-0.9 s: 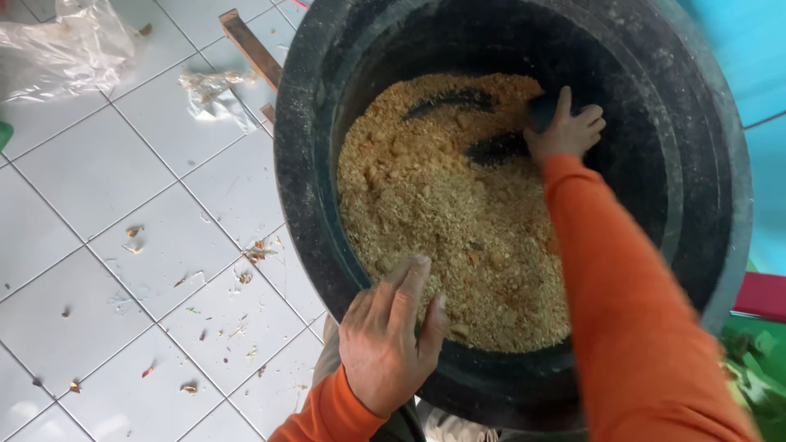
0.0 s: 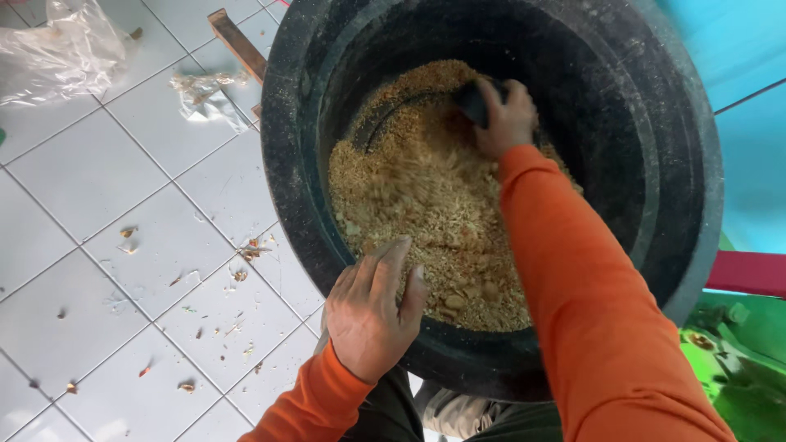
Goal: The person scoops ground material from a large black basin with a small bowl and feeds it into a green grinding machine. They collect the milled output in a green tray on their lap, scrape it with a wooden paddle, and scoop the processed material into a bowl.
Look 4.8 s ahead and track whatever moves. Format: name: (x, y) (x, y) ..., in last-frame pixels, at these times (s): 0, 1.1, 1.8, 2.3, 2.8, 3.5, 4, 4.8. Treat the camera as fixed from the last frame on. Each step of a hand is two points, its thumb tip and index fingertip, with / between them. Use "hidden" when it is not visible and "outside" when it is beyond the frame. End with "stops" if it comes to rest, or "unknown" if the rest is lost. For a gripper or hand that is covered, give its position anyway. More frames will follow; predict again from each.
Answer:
small black bowl with dark red inside: (481, 103) (531, 206) (575, 258) (706, 362) outside outside outside outside
left hand: (415, 268)/(403, 238) (438, 260)/(418, 223) (623, 250)/(605, 176) (688, 319)/(648, 219) outside outside outside outside
right hand: (473, 121)/(473, 71) (589, 188)/(551, 177) (659, 253)/(598, 228) outside/(752, 331) outside outside outside outside

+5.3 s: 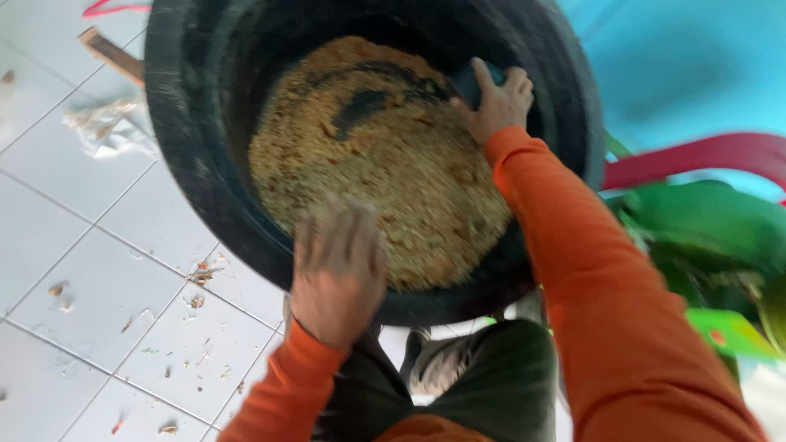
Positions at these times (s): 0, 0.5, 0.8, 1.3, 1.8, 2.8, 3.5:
small black bowl with dark red inside: (479, 83) (421, 72) (376, 41) (390, 72) (322, 145) (499, 178) (694, 346)
left hand: (376, 238)/(367, 203) (372, 241)/(359, 206) (371, 239)/(359, 205) (369, 241)/(354, 206) (364, 240)/(355, 209) (535, 168)/(498, 101) (694, 302)/(656, 223)
right hand: (454, 98)/(477, 55) (400, 104)/(421, 53) (358, 21)/(401, 21) (372, 89)/(371, 44) (324, 149)/(310, 112) (581, 164)/(518, 151) outside/(733, 318)

